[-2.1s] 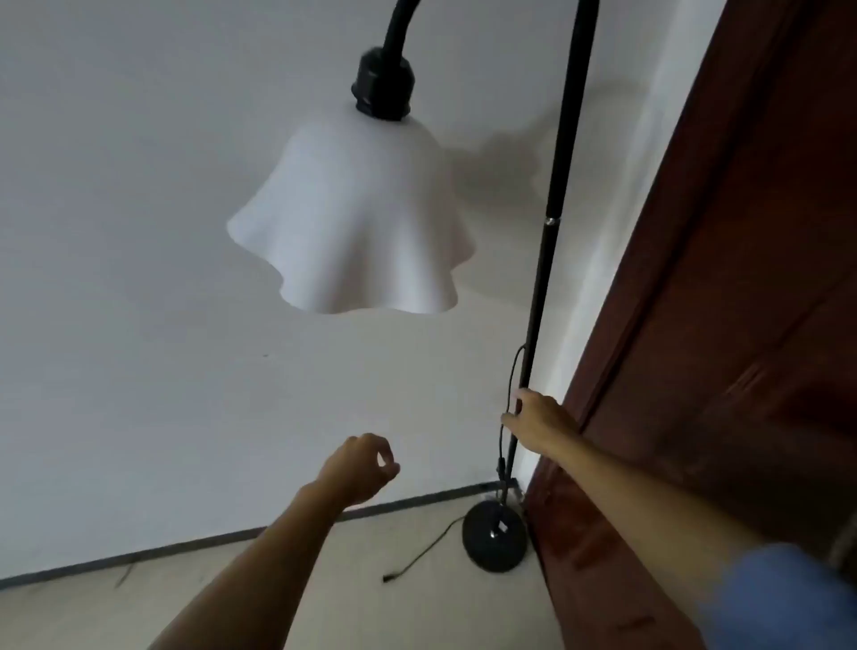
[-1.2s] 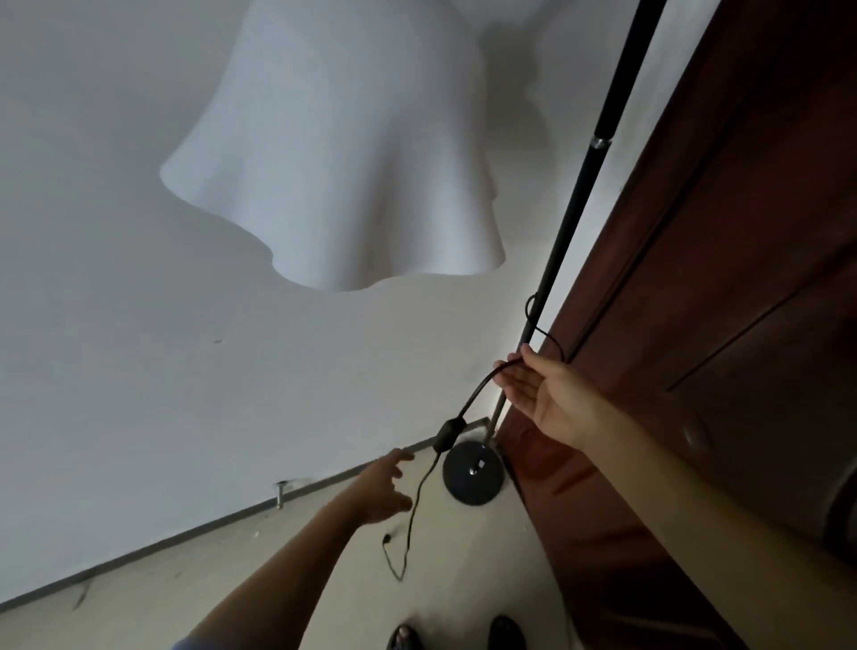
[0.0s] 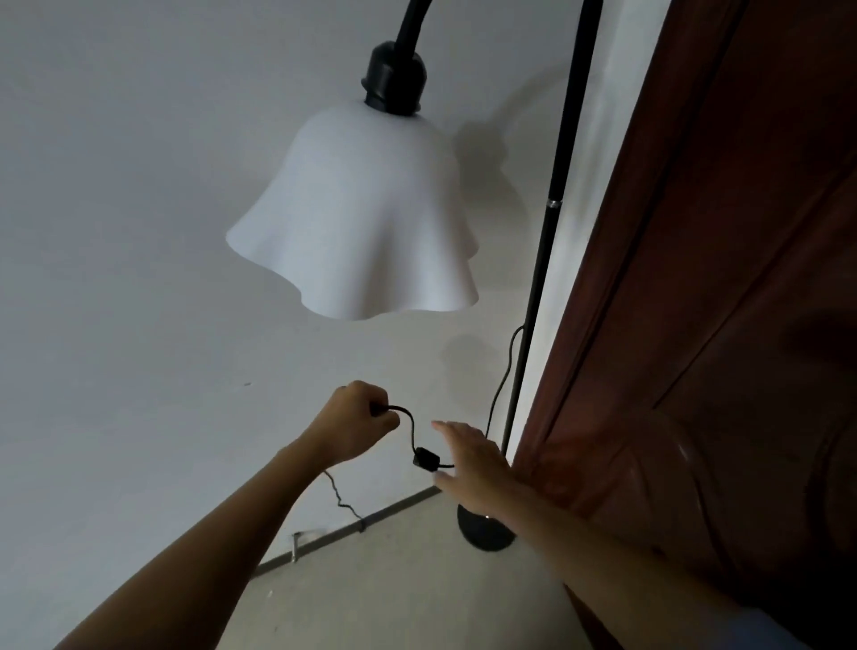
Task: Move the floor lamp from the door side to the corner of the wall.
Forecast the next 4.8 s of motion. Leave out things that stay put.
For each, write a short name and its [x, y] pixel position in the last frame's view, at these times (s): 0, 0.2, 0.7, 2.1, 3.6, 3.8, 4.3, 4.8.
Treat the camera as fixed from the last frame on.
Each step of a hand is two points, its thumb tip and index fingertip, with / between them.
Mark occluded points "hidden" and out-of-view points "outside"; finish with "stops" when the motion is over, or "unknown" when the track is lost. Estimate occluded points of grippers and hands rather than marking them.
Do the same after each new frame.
black floor lamp with white shade: [545, 248] [545, 248] [545, 248] outside hidden hidden hidden hidden
black power cord with inline switch: [426, 460] [413, 438] [483, 396] outside hidden hidden hidden hidden
left hand: [387, 416]/[367, 424] [356, 405]/[332, 414] [328, 431]/[300, 461] outside unknown
right hand: [435, 470]/[435, 419] [402, 433]/[414, 448] [511, 446]/[521, 454] outside unknown

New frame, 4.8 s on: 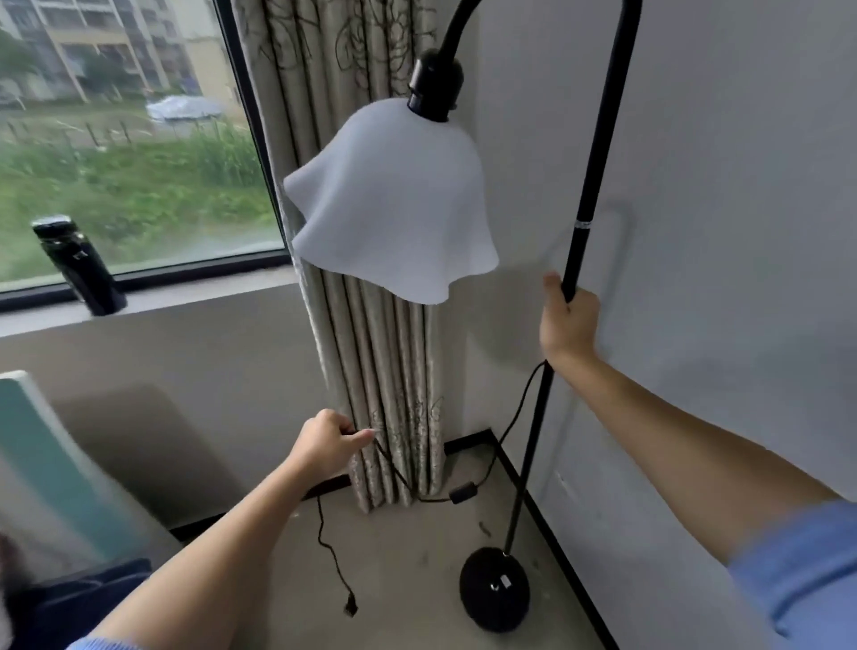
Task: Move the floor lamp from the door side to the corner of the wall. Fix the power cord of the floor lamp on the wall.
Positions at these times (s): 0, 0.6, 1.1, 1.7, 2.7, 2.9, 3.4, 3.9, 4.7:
black floor lamp with white shade: [574, 263] [506, 225] [472, 239] [464, 394] stops
black power cord with inline switch: [463, 493] [459, 358] [455, 345] [456, 354] [504, 434] [525, 432] [538, 411] [540, 421] [561, 443]
left hand: [371, 432]/[340, 447] [390, 341]/[371, 343] [396, 344]/[385, 348] [417, 391]/[413, 393] [515, 509]/[519, 513] [523, 505]/[525, 509] [533, 486]/[534, 488] [527, 498]/[524, 505] [528, 441]/[529, 441]
right hand: [546, 273]/[566, 310] [490, 216]/[500, 235] [462, 223]/[474, 238] [505, 368]/[516, 375] [545, 547]/[548, 555] [551, 541]/[553, 545] [551, 480]/[551, 480] [526, 460]/[524, 454] [560, 466]/[551, 467]

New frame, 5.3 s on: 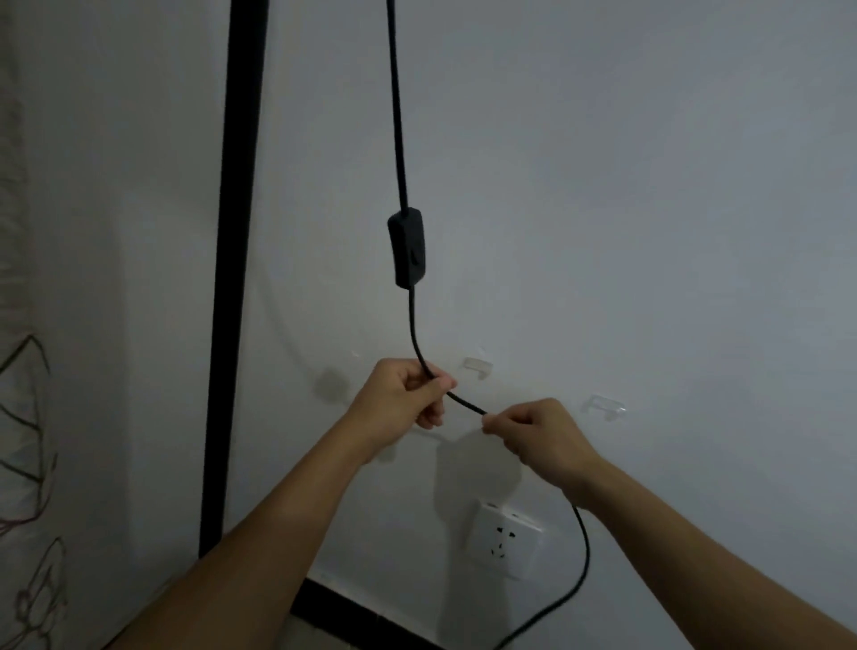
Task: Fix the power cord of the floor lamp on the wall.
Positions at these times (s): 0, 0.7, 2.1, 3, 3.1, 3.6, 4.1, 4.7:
black power cord with inline switch: [455, 398] [461, 369] [498, 379] [504, 383] [504, 382] [496, 376] [553, 399] [532, 394]
left hand: [445, 380]/[451, 388] [424, 370]/[428, 376] [546, 433]/[537, 430] [570, 420]/[555, 429] [564, 415]/[551, 425] [548, 392]/[537, 401] [541, 410]/[536, 401] outside
right hand: [484, 415]/[487, 443] [514, 361]/[515, 371] [637, 480]/[636, 480] [618, 385]/[622, 391] [631, 395]/[641, 399] [641, 440]/[644, 442] [632, 550]/[629, 558] [658, 511]/[651, 514]

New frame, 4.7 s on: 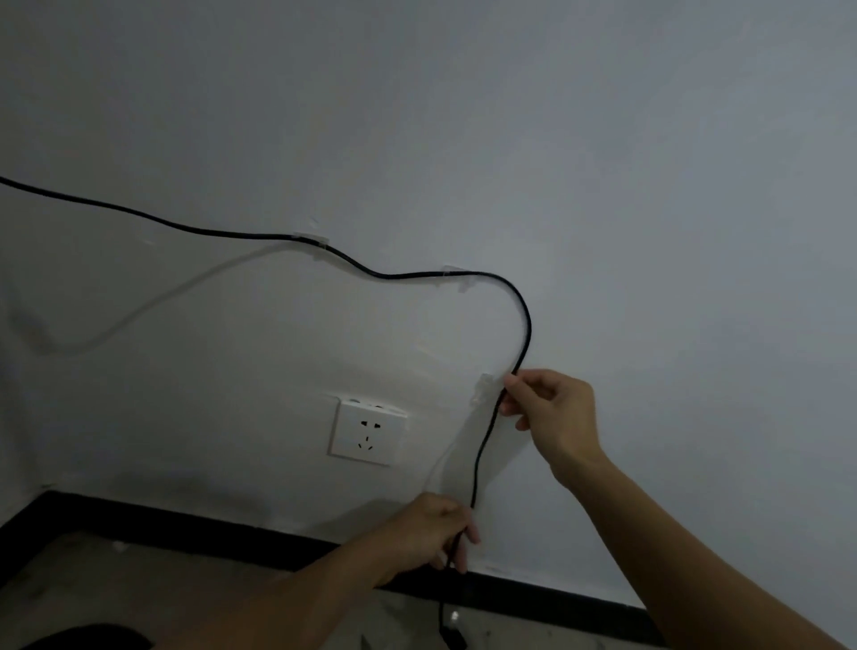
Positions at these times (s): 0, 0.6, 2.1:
left hand: [468, 510]/[479, 542] [477, 504]/[482, 534] [379, 439]/[377, 442]
right hand: [512, 379]/[506, 383] [482, 365]/[492, 366] [446, 455]/[454, 481]

